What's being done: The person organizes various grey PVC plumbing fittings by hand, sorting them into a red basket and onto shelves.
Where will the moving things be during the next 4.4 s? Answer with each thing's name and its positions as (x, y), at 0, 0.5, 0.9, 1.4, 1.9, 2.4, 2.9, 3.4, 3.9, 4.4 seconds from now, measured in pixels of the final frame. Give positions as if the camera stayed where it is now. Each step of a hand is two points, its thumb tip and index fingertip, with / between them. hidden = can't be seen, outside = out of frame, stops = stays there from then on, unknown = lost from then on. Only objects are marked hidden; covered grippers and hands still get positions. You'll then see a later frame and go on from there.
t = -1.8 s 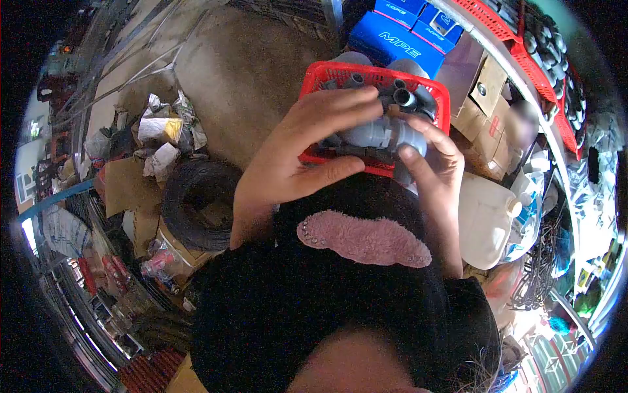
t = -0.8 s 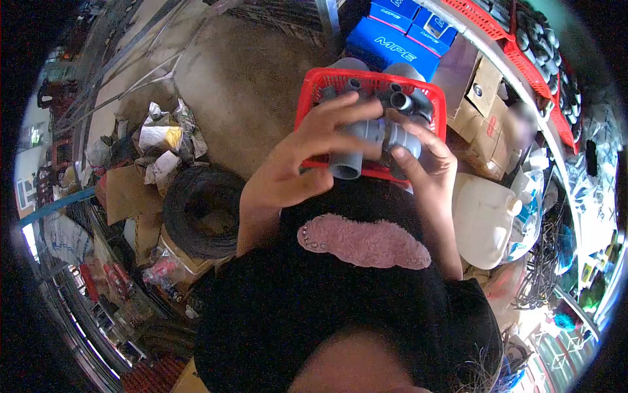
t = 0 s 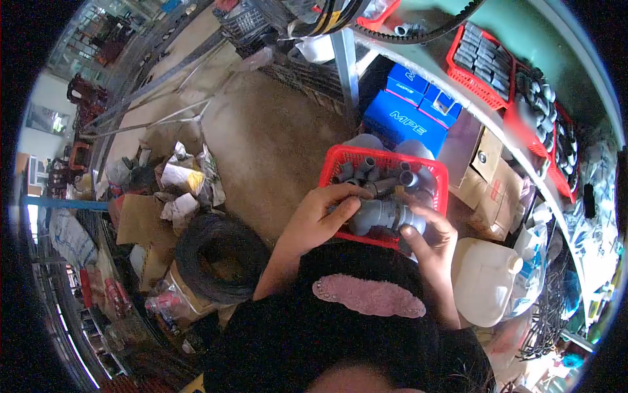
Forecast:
joined pair of grey PVC elbows: (387, 216) (396, 209) (383, 213) (394, 207) (402, 208) (401, 204) (401, 201) (412, 196) (416, 191) (422, 209)
left hand: (358, 205)/(365, 195) (361, 197)/(374, 192) (353, 207)/(371, 207) (377, 215)/(385, 196) (386, 223)/(396, 190) (378, 214)/(391, 186) (378, 212)/(395, 203) (397, 210)/(407, 177) (403, 211)/(414, 171) (425, 243)/(430, 204)
right hand: (398, 232)/(405, 207) (407, 224)/(415, 196) (396, 219)/(400, 198) (411, 214)/(414, 193) (414, 213)/(416, 191) (420, 211)/(418, 191) (417, 207)/(418, 187) (424, 208)/(430, 186) (427, 202)/(432, 178) (436, 186)/(427, 194)

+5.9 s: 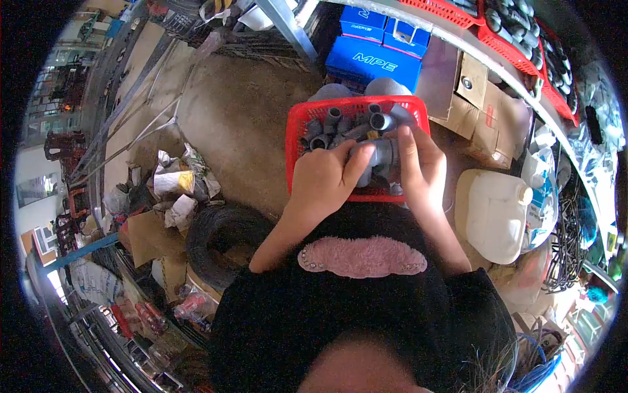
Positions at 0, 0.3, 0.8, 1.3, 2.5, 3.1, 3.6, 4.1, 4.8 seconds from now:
joined pair of grey PVC elbows: (378, 155) (378, 151) (391, 112) (358, 17) outside hidden hidden hidden hidden
grey elbow with male brass thread: hidden hidden hidden hidden hidden hidden (341, 141) (350, 136) (316, 174)
grey elbow with female brass socket: hidden hidden hidden hidden (402, 155) (397, 156) (379, 165) (385, 173) (363, 164)
left hand: (371, 150)/(354, 155) (369, 130)/(358, 153) (400, 125)/(393, 99) (348, 13)/(347, 16) outside (365, 142)/(361, 125) (343, 151)/(328, 133) (350, 148)/(342, 130) (338, 178)/(332, 146)
right hand: (402, 130)/(394, 142) (402, 128)/(396, 129) (425, 113)/(430, 90) (434, 117)/(427, 106) (428, 134)/(422, 128) (387, 160)/(403, 135) (376, 171)/(383, 146) (396, 152)/(397, 142) (366, 175)/(370, 146)

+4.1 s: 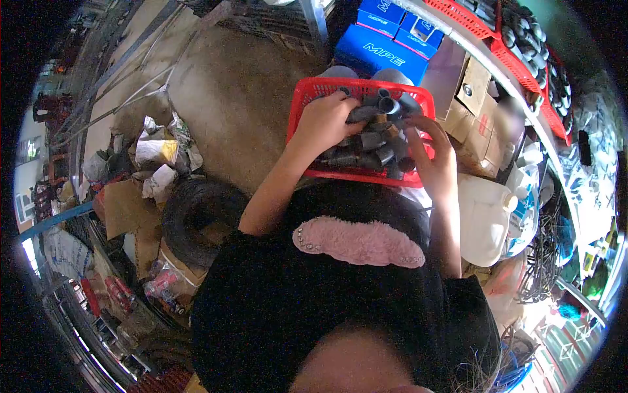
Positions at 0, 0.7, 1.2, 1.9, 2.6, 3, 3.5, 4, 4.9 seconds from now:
grey elbow with male brass thread: (361, 114) (337, 138) (362, 125) (365, 136) (352, 124) (350, 114) (368, 125) (357, 120) (376, 126)
grey elbow with female brass socket: (400, 149) (386, 135) (401, 144) (389, 138) (405, 137) (394, 140) (403, 134) (397, 140) (405, 172)
left hand: (359, 125)/(354, 107) (359, 145)/(358, 112) (352, 132)/(354, 99) (281, 143)/(351, 139) (330, 104)/(335, 99) (354, 119)/(350, 89) (334, 152)/(361, 123) (347, 146)/(370, 118) (372, 171)/(383, 153)
right hand: (412, 132)/(413, 123) (385, 148)/(391, 121) (414, 131)/(392, 130) (399, 135)/(392, 127) (404, 146)/(409, 126) (393, 148)/(398, 129) (416, 134)/(406, 120) (408, 142)/(400, 128) (409, 134)/(377, 145)

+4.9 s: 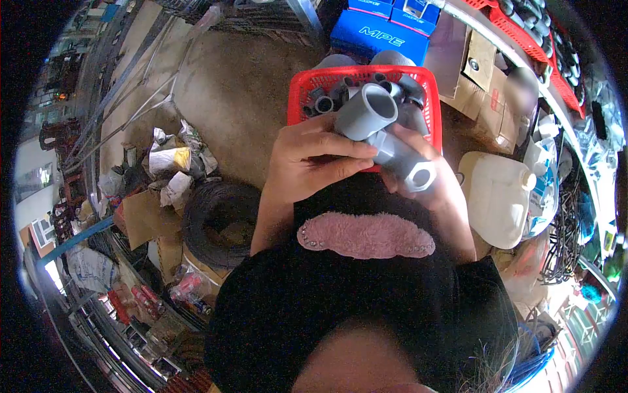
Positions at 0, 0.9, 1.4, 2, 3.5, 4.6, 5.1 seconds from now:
grey elbow with male brass thread: (363, 118) (336, 90) (341, 99) (326, 85) (337, 111) (356, 132) (336, 126)
grey elbow with female brass socket: (404, 162) (393, 118) (393, 138) (381, 127) (400, 113) (402, 112) (407, 117)
left hand: (366, 167)/(372, 147) (352, 133)/(350, 108) (353, 141)/(352, 118) (339, 122)/(333, 96) (358, 144)/(306, 72) (374, 164)/(346, 102) (363, 160)/(309, 79)
right hand: (405, 121)/(374, 135) (392, 136)/(405, 103) (414, 116)/(398, 132) (391, 146)/(398, 119) (414, 113)/(398, 105) (411, 119)/(398, 107) (415, 135)/(404, 96)

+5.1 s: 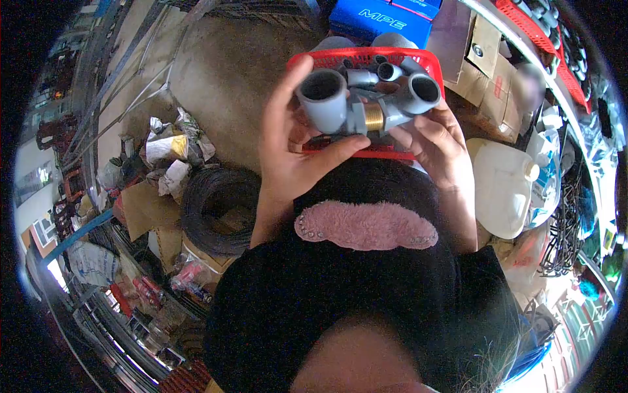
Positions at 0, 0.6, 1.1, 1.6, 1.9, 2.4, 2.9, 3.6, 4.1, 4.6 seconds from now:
grey elbow with male brass thread: (334, 108) (322, 94) (298, 95) (276, 94) (274, 97) (284, 96) (270, 95) (335, 94) (387, 96) (404, 110)
small grey fitting with brass insert: hidden hidden hidden hidden hidden (330, 86) (348, 94) hidden hidden hidden
left hand: (363, 146)/(303, 58) (332, 104)/(310, 63) (292, 84)/(290, 74) (277, 98)/(256, 83) (274, 103)/(253, 87) (291, 98)/(271, 84) (275, 97)/(254, 83) (335, 114)/(307, 88) (317, 113)/(327, 93) (334, 96)/(332, 75)
right hand: (419, 119)/(407, 78) (420, 111)/(401, 83) (399, 111)/(401, 110) (350, 97)/(350, 78) (336, 97)/(333, 68) (328, 97)/(325, 69) (343, 107)/(336, 76) (346, 115)/(355, 79) (389, 103)/(397, 68) (399, 125)/(408, 88)

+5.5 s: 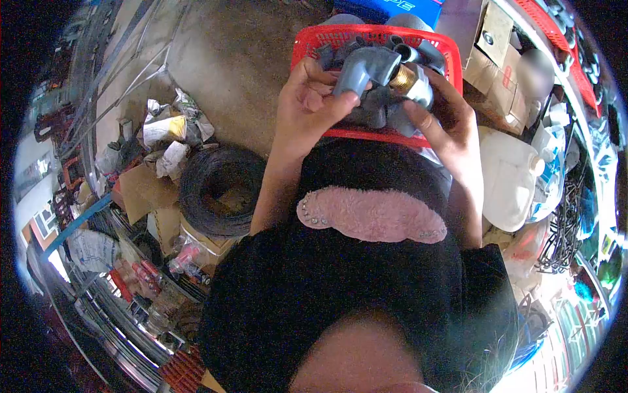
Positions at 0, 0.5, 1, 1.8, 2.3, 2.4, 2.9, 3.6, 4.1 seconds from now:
grey elbow with male brass thread: (414, 90) (423, 98) (431, 94) (452, 94) (449, 94) (442, 92) (437, 95) hidden hidden
plain grey PVC elbow: (365, 69) (365, 82) (320, 71) hidden hidden hidden hidden hidden hidden
grey elbow with male brass thread: (381, 61) (381, 61) (381, 61) (382, 59) (357, 40) (355, 44) (371, 71) (305, 68) (312, 60)
small grey elbow with brass tip: (404, 53) (404, 53) (404, 53) (404, 53) (404, 53) (404, 53) (404, 53) (409, 47) (414, 42)
left hand: (355, 96)/(333, 80) (363, 116)/(347, 54) (316, 84)/(309, 59) (394, 70)/(380, 49) (330, 48)/(332, 46) (316, 51)/(336, 51) (333, 89)/(358, 57) (267, 91)/(305, 53) (276, 83)/(307, 44)
right hand: (406, 110)/(416, 73) (411, 119)/(421, 67) (421, 114)/(434, 70) (449, 102)/(455, 78) (444, 104)/(449, 78) (439, 104)/(443, 78) (428, 111)/(434, 77) (390, 72)/(384, 50) (412, 51)/(423, 30)

